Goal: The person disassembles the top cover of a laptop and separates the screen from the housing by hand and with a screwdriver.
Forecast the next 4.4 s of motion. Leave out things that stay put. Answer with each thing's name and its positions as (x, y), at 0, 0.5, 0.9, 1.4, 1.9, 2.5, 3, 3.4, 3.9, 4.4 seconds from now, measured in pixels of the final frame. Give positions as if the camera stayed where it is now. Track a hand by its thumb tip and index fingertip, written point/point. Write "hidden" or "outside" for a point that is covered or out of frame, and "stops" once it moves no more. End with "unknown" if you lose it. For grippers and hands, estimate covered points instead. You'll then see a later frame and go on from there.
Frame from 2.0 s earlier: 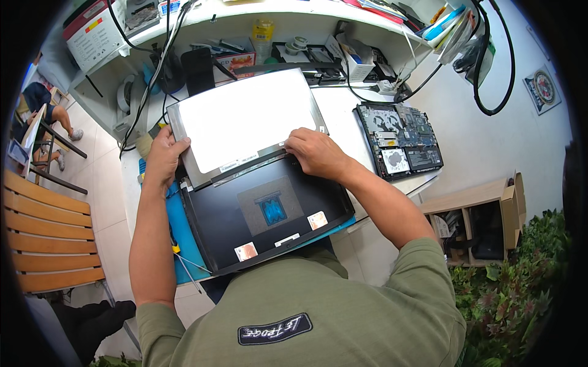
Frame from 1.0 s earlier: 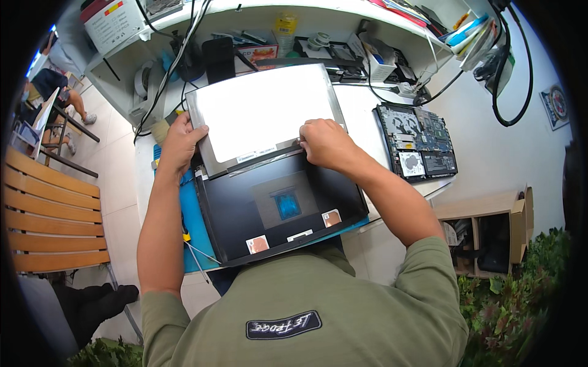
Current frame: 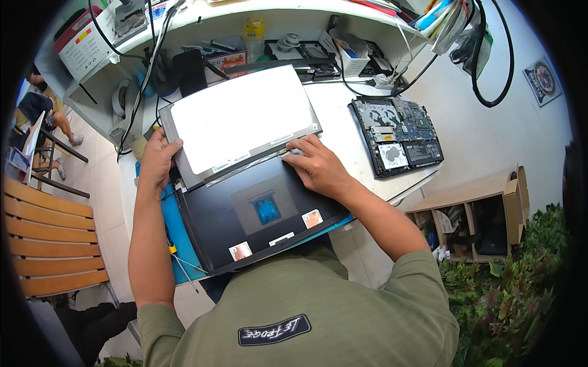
left hand: (180, 140)/(175, 126) (180, 139)/(176, 125) (179, 138)/(175, 124) (183, 136)/(178, 123) (183, 136)/(178, 122) (184, 137)/(178, 124) (184, 136)/(179, 124) (183, 136)/(179, 122) (183, 138)/(182, 126) (190, 127)/(191, 124)
right hand: (297, 165)/(288, 158) (293, 160)/(288, 150) (293, 156)/(295, 138) (290, 156)/(290, 150) (294, 157)/(292, 154) (292, 156)/(294, 154) (293, 156)/(293, 154) (295, 153)/(294, 151) (297, 154)/(293, 154) (291, 155)/(289, 152)

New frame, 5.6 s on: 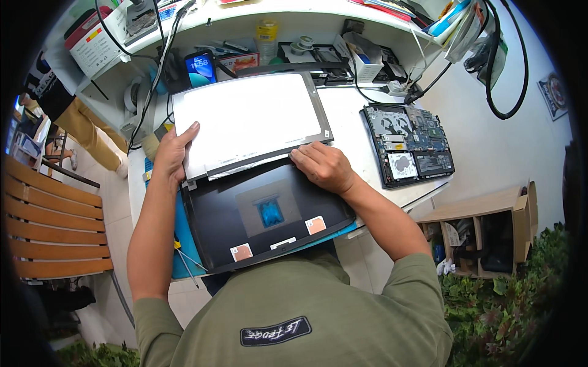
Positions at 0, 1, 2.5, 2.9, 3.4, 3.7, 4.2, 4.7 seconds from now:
laptop LCD screen panel: (250, 123) (253, 125) (251, 123) (247, 108) (246, 109) (246, 108) (246, 108) (243, 104)
left hand: (196, 123)/(198, 120) (193, 123)/(196, 122) (194, 124)/(198, 120) (186, 123)/(188, 117) (192, 148)/(188, 139) (190, 146)/(188, 138) (194, 157)/(191, 146) (189, 154)/(187, 143)
right hand: (301, 158)/(297, 152) (304, 165)/(309, 158) (307, 150)/(300, 154) (305, 147)/(299, 150) (302, 141)/(296, 145) (300, 141)/(294, 144) (297, 139)/(294, 142) (302, 133)/(297, 137)

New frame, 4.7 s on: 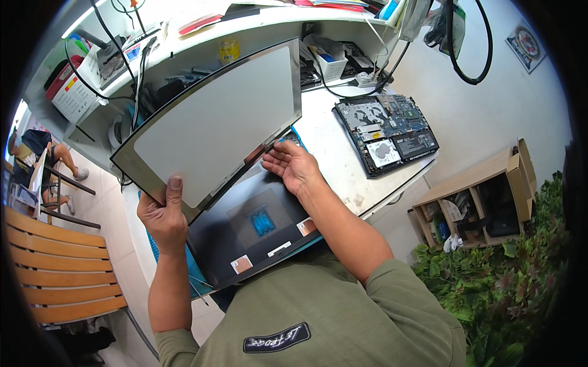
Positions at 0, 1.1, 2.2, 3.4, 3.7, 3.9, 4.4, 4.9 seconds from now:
laptop LCD screen panel: (215, 126) (212, 124) (268, 158) (285, 108) (301, 61) (309, 53) (323, 47) (324, 45)
left hand: (175, 181)/(171, 171) (172, 178)/(169, 168) (195, 234)/(185, 219) (225, 136)/(222, 119) (261, 72)/(255, 62) (280, 56)/(273, 50) (295, 39)/(283, 32) (297, 36)/(281, 33)
right hand: (278, 142)/(275, 147) (271, 143)/(274, 144) (383, 143)/(320, 143) (316, 116)/(315, 102) (326, 70)/(329, 68) (333, 61)/(335, 62) (341, 57)/(338, 56) (343, 58)/(343, 59)

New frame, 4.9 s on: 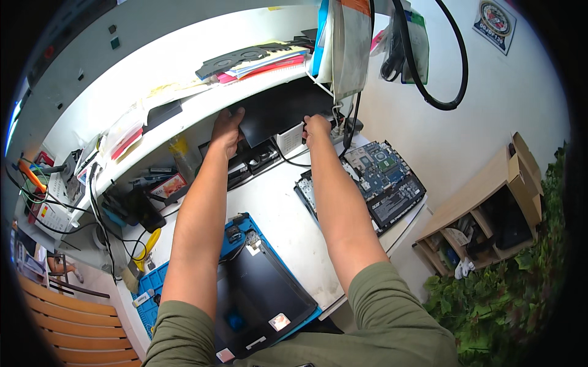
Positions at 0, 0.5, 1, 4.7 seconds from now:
laptop LCD screen panel: (278, 108) (283, 111) (290, 109) (286, 114)
left hand: (244, 109)/(232, 106) (261, 123)/(256, 117) (271, 123)/(269, 124) unknown

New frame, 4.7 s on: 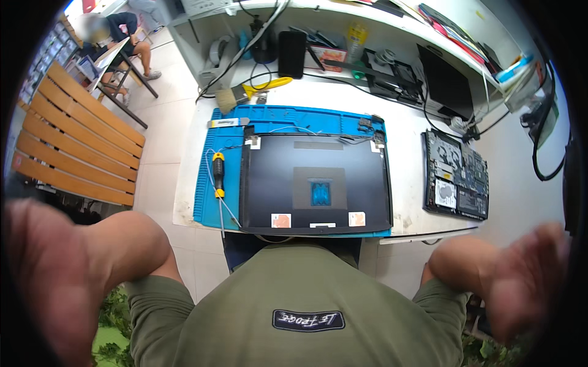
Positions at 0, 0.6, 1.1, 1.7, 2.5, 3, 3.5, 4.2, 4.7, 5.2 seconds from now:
yellow and black screwdriver: (220, 192) (222, 183) (214, 186) (184, 168) (321, 83) stops
small metal laptop hinge: (365, 123) (365, 123) (365, 123) (365, 123) (365, 123) (365, 125) (363, 117) (311, 119) (343, 122) (367, 129)
left hand: (129, 251)/(101, 220) (236, 166)/(221, 149) (223, 184)/(210, 172) (172, 163)/(178, 145) (326, 91)/(325, 79) (361, 124)/(362, 115) (358, 121)/(361, 114) (308, 113)/(311, 100) (342, 118)/(339, 114) (362, 125)/(366, 130)

